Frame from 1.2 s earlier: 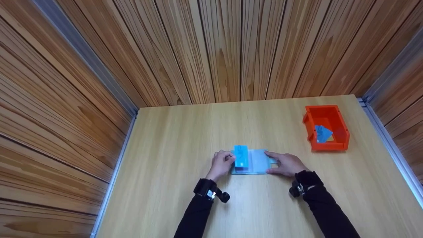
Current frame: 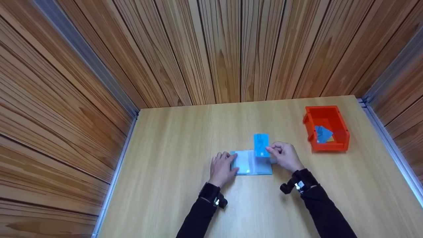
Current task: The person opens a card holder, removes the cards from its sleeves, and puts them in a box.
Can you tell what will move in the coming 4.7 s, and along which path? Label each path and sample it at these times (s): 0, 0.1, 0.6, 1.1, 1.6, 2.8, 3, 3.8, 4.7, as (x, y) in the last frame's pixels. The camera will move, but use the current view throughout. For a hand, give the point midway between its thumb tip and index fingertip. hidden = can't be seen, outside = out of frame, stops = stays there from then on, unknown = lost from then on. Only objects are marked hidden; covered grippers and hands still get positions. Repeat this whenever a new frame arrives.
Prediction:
blue card: (262, 145) (267, 140) (320, 118) (334, 126) (328, 134) (326, 135) (322, 133) (327, 136) (327, 136)
right hand: (270, 150) (276, 145) (325, 125) (337, 131) (329, 139) (329, 133) (317, 129) (265, 161) unknown

